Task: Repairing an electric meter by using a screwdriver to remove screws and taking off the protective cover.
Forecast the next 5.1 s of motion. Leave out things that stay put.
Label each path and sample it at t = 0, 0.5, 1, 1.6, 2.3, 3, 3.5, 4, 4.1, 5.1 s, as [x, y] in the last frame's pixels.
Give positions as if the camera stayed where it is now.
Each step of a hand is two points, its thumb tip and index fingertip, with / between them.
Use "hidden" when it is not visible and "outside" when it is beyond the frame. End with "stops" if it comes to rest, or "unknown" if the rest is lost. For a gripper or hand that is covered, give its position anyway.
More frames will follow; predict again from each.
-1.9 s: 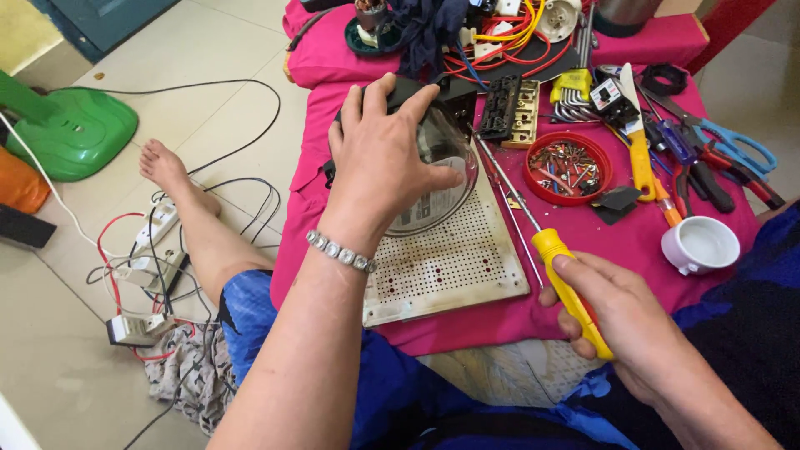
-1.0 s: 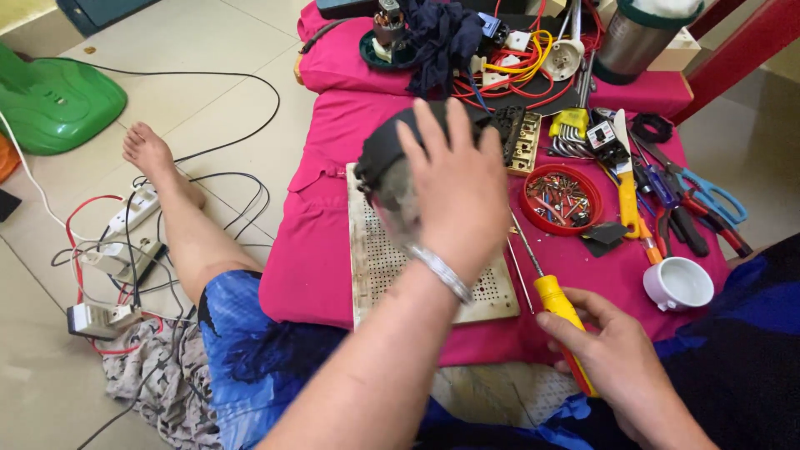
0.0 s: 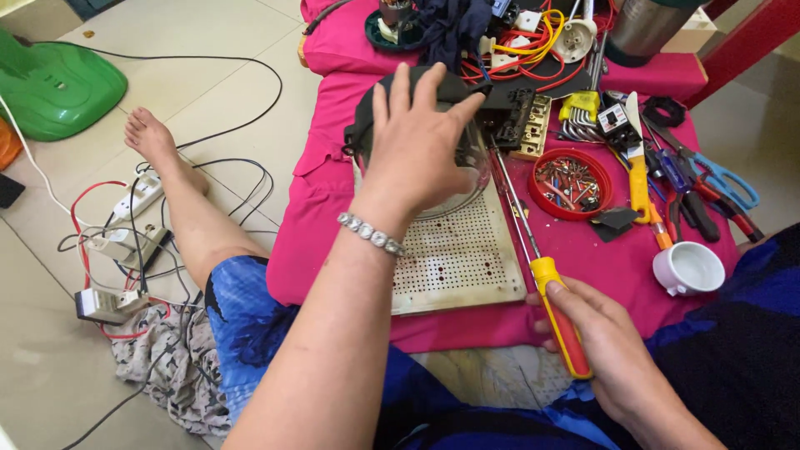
yellow and red screwdriver: [544, 269] [544, 260] [545, 250] [565, 250] [551, 250] [552, 245] [556, 253] [557, 255] [563, 254] [572, 245]
left hand: [461, 182]/[477, 91] [452, 181]/[462, 88] [456, 182]/[458, 87] [458, 183]/[457, 86] [461, 176]/[458, 85] [460, 182]/[457, 86] [460, 180]/[461, 91] [460, 181]/[465, 92] stops
right hand: [555, 286]/[533, 288] [539, 289]/[539, 279] [564, 270]/[528, 269] [566, 295]/[579, 251] [559, 278]/[546, 268] [582, 265]/[543, 272] [581, 278]/[559, 278] [554, 289]/[566, 256] [553, 294]/[573, 246] [569, 273]/[584, 239]

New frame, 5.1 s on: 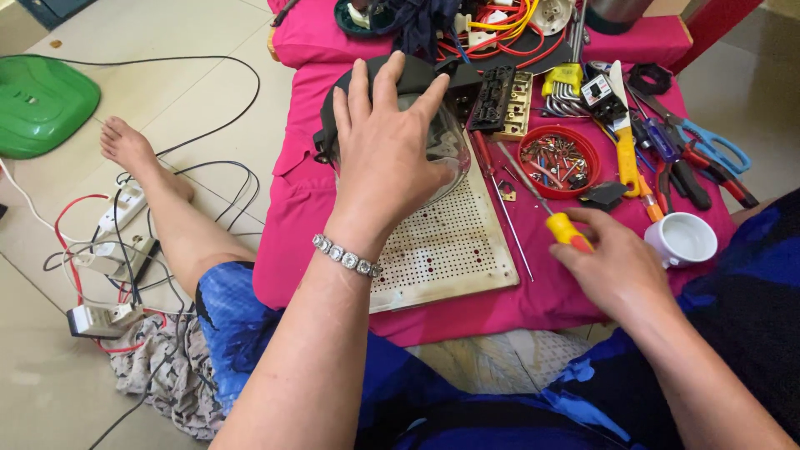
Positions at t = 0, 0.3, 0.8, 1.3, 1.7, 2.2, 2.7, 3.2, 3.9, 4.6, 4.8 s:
yellow and red screwdriver: [559, 224] [526, 218] [523, 220] [523, 220] [523, 220] [523, 220] [523, 220] [523, 220] [523, 220] hidden hidden
small metal screw: hidden hidden hidden hidden hidden [576, 154] [475, 119] [469, 118] [471, 115] [473, 121] hidden
right hand: [559, 253]/[573, 216] [528, 233]/[541, 210] [515, 169]/[515, 161] [600, 154]/[601, 143] [577, 169]/[577, 163] [583, 156]/[587, 147] [482, 129]/[487, 122] [476, 130]/[476, 123] [478, 126]/[481, 118] [481, 127]/[464, 137] [480, 124]/[468, 131]

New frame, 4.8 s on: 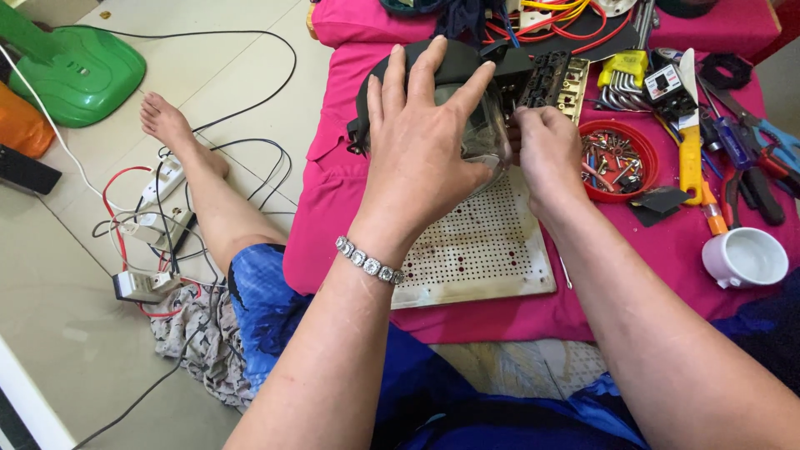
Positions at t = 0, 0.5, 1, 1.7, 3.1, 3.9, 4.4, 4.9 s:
left hand: [475, 172]/[488, 62] [476, 171]/[489, 65] [475, 172]/[490, 64] [478, 168]/[496, 70] [464, 179]/[479, 68] [432, 185]/[444, 70] [433, 186]/[443, 69] [442, 193]/[466, 78]
right hand: [524, 112]/[510, 120] [531, 106]/[511, 121] [526, 102]/[509, 117] [526, 107]/[515, 127] [521, 109]/[519, 118] [511, 107]/[509, 114] [520, 103]/[507, 107] [518, 116]/[530, 117]

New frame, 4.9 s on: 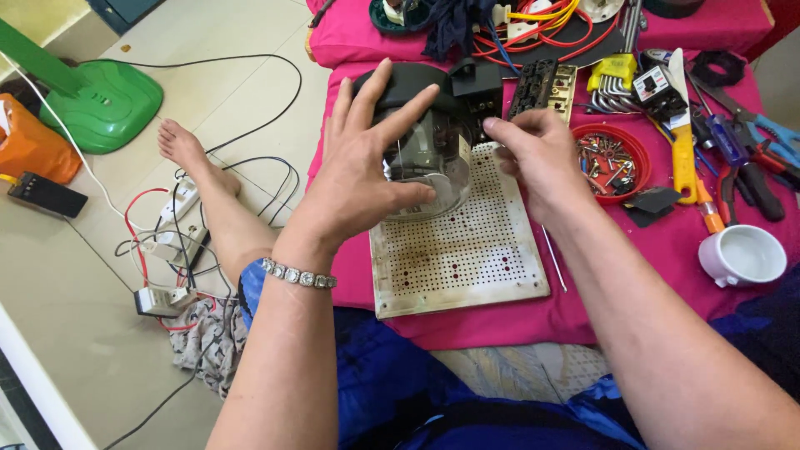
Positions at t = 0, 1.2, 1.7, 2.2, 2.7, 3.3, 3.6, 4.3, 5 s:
left hand: [422, 202]/[435, 92] [432, 199]/[444, 91] [458, 197]/[467, 98] [464, 198]/[465, 101] [459, 199]/[465, 102] [451, 201]/[464, 101] stops
right hand: [495, 124]/[509, 124] [503, 121]/[499, 153] [505, 139]/[503, 148] [615, 157]/[632, 170] [617, 177]/[607, 163] [640, 152]/[645, 144] [607, 178]/[616, 169] [639, 170]/[623, 167] [637, 170]/[613, 159]

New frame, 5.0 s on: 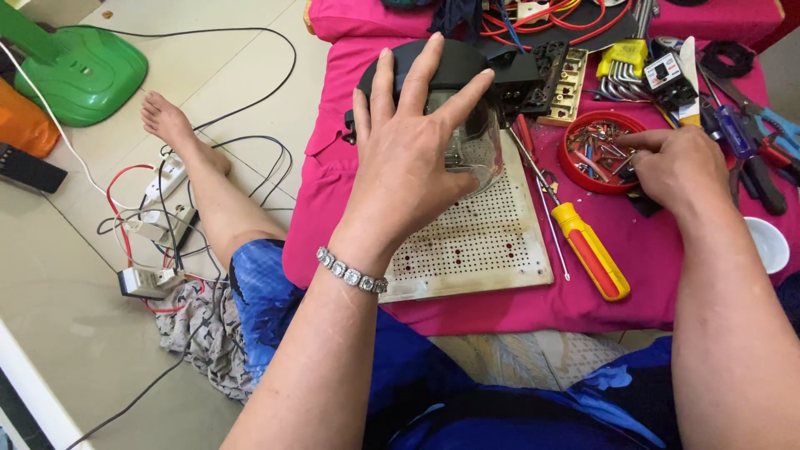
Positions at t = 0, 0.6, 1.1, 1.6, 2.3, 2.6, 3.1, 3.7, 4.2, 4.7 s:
long metal screw: hidden hidden hidden [602, 100] [508, 140] [506, 131] [518, 124] [513, 104] stops
left hand: [470, 184]/[487, 74] [465, 183]/[491, 75] [467, 185]/[491, 76] [472, 185]/[489, 76] [468, 174]/[480, 61] [470, 170]/[477, 58] [471, 170]/[474, 54] [468, 174]/[476, 57] stops
right hand: [651, 159]/[627, 147] [642, 150]/[643, 149] [629, 143]/[634, 144] [623, 100]/[617, 91] [521, 143]/[518, 135] [520, 142]/[516, 132] [527, 139]/[526, 132] [522, 116]/[519, 111] [521, 115]/[520, 112] [523, 110]/[512, 116]

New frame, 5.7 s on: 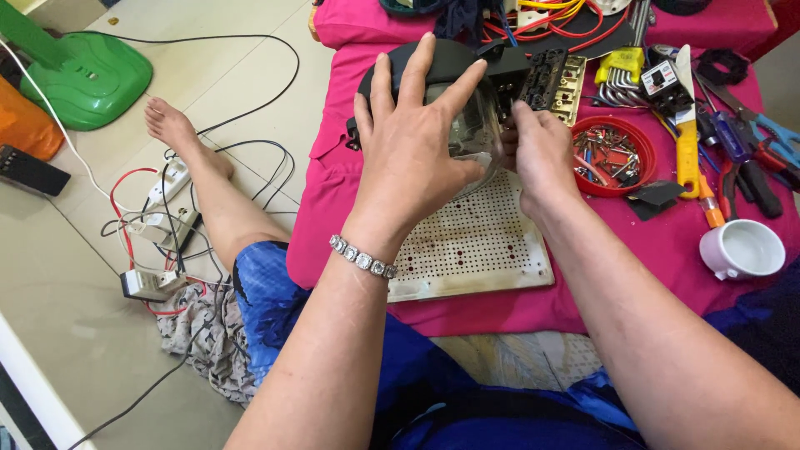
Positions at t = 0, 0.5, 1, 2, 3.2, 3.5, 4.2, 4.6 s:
left hand: [472, 175]/[481, 63] [474, 173]/[480, 65] [471, 175]/[480, 68] [474, 174]/[491, 72] stops
right hand: [523, 106]/[509, 122] [516, 107]/[501, 122] [525, 108]/[509, 124] [522, 110]/[510, 123] [521, 109]/[520, 135] [529, 114]/[515, 137] [525, 117]/[523, 140] [523, 118]/[504, 125]

